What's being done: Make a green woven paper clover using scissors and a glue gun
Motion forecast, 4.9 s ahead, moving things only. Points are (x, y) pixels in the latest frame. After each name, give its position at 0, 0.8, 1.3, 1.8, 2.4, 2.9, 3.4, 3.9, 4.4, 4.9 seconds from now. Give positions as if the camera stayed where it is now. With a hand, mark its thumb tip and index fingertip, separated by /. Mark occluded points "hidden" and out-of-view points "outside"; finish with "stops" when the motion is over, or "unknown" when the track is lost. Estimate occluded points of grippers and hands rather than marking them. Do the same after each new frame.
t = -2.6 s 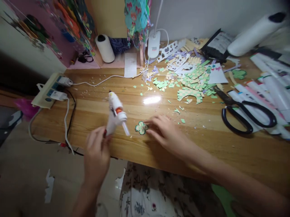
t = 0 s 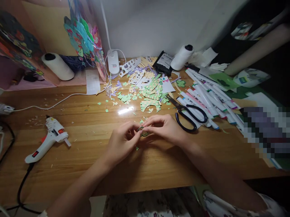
light green woven paper clover: (143, 130) (138, 124) (137, 121) (137, 121) (138, 122) (129, 116) (129, 116) (134, 120) (128, 123) (127, 122)
left hand: (142, 131)/(143, 133) (140, 124)/(136, 125) (139, 123)/(135, 125) (140, 124)/(136, 125) (141, 124)/(136, 126) (132, 118)/(130, 119) (131, 117)/(129, 118) (136, 121)/(133, 122) (127, 121)/(123, 112) (171, 130)/(176, 124)
right hand: (142, 129)/(142, 128) (184, 95)/(181, 100) (141, 127)/(142, 126) (141, 127)/(142, 130) (141, 128)/(142, 129) (145, 121)/(143, 126) (148, 117)/(146, 114) (147, 117)/(146, 117) (157, 116)/(153, 118) (172, 124)/(147, 129)

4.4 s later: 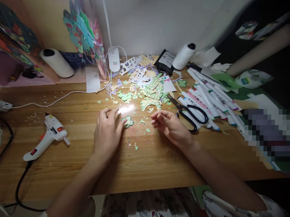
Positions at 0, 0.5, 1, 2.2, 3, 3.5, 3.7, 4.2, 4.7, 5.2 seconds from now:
light green woven paper clover: (128, 122) (127, 121) (127, 121) (127, 121) (127, 121) (126, 123) (130, 125) (136, 123) (134, 127) (137, 126)
left hand: (127, 120)/(123, 111) (172, 131)/(177, 125) (156, 118)/(158, 120) (155, 118)/(148, 133) (146, 146)/(149, 144) (131, 124)/(124, 122) (136, 126)/(127, 124) (138, 125)/(137, 128) (138, 126)/(135, 130) (145, 132)/(140, 129)
right hand: (157, 116)/(153, 118) (173, 124)/(147, 129) (164, 118)/(154, 122) (155, 121)/(157, 123) (153, 116)/(158, 109) (149, 118)/(146, 118) (143, 124)/(141, 117) (143, 126)/(147, 125) (140, 130)/(141, 129) (145, 123)/(147, 125)

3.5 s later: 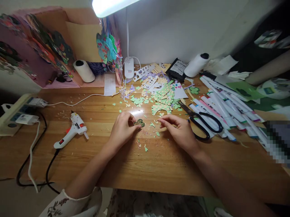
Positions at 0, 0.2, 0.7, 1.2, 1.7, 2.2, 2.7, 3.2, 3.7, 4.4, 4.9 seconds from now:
light green woven paper clover: (140, 124) (144, 124) (151, 123) (149, 126) (152, 125) (149, 127) (144, 123) (141, 124) (137, 127) (137, 129) (135, 132)
black scissors: (198, 120) (198, 120) (198, 120) (198, 120) (198, 120) (198, 120) (192, 115) (208, 127) (168, 157) (166, 156) (168, 161)
left hand: (142, 125)/(135, 123) (147, 127)/(139, 125) (150, 127)/(148, 129) (150, 127)/(147, 131) (156, 133)/(152, 130) (153, 130)/(149, 133) (151, 127)/(148, 131) (149, 127)/(148, 130) (149, 130)/(148, 131) (150, 131)/(149, 133) (150, 135)/(149, 136)
right hand: (160, 121)/(157, 122) (154, 126)/(152, 120) (154, 128)/(158, 128) (152, 131)/(152, 130) (156, 125)/(158, 128) (154, 129)/(155, 129) (183, 116)/(184, 113) (190, 128)/(186, 127) (171, 159)/(154, 165) (183, 164)/(155, 170) (178, 181)/(161, 174)

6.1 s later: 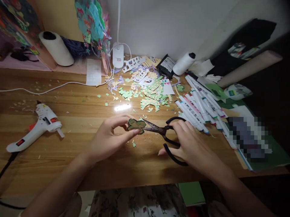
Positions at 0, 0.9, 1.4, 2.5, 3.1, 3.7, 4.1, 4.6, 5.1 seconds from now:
light green woven paper clover: (136, 126) (140, 129) (121, 122) hidden hidden (116, 121) (128, 114) (172, 109) (178, 109)
black scissors: (166, 133) (172, 134) (189, 149) (177, 158) (185, 132) (173, 114) (177, 119) stops
left hand: (141, 132)/(143, 131) (143, 133)/(144, 132) (124, 118)/(116, 127) (159, 135)/(166, 135) (142, 111)/(139, 114) (121, 122)/(114, 118) (133, 115)/(127, 121) (147, 142)/(144, 117) (145, 122)/(148, 108)
right hand: (157, 148)/(166, 128) (165, 142)/(175, 126) (233, 150)/(170, 165) (224, 166)/(156, 177) (178, 132)/(178, 137) (171, 118)/(173, 111) (174, 117)/(167, 115) (176, 107)/(174, 112) (182, 106)/(180, 111)

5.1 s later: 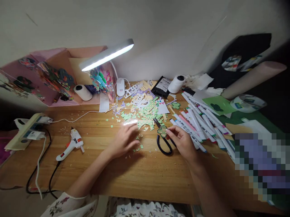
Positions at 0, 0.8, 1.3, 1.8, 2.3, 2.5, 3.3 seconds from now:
left hand: (138, 142)/(141, 130) (143, 138)/(143, 117) (140, 127)/(139, 114) (136, 137)/(136, 119) (130, 158)/(131, 142) (123, 132)/(124, 129) (129, 142)/(130, 123)

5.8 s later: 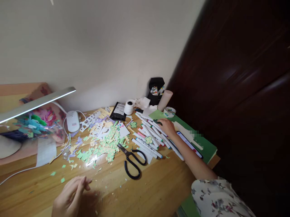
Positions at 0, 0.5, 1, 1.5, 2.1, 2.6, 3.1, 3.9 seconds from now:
light green woven paper clover: (149, 140) (149, 140) (149, 140) (149, 140) (150, 143) (114, 176) (106, 188) (104, 185)
dark green paper clover: (157, 122) (111, 169) (67, 204) (94, 191) (95, 192) (85, 195) (85, 191) (87, 187)
left hand: (90, 183)/(89, 186) (74, 189)/(83, 204) (63, 201)/outside (107, 198)/(103, 182) (102, 195)/(105, 180) (104, 197)/(104, 176) (106, 197)/(106, 180) (104, 193)/(103, 180)
right hand: (156, 122)/(156, 118) (136, 158)/(129, 159) (107, 201)/(104, 194) (156, 136)/(158, 132) (150, 142)/(153, 138) (116, 173)/(122, 167) (106, 182)/(110, 179) (107, 176)/(108, 175)

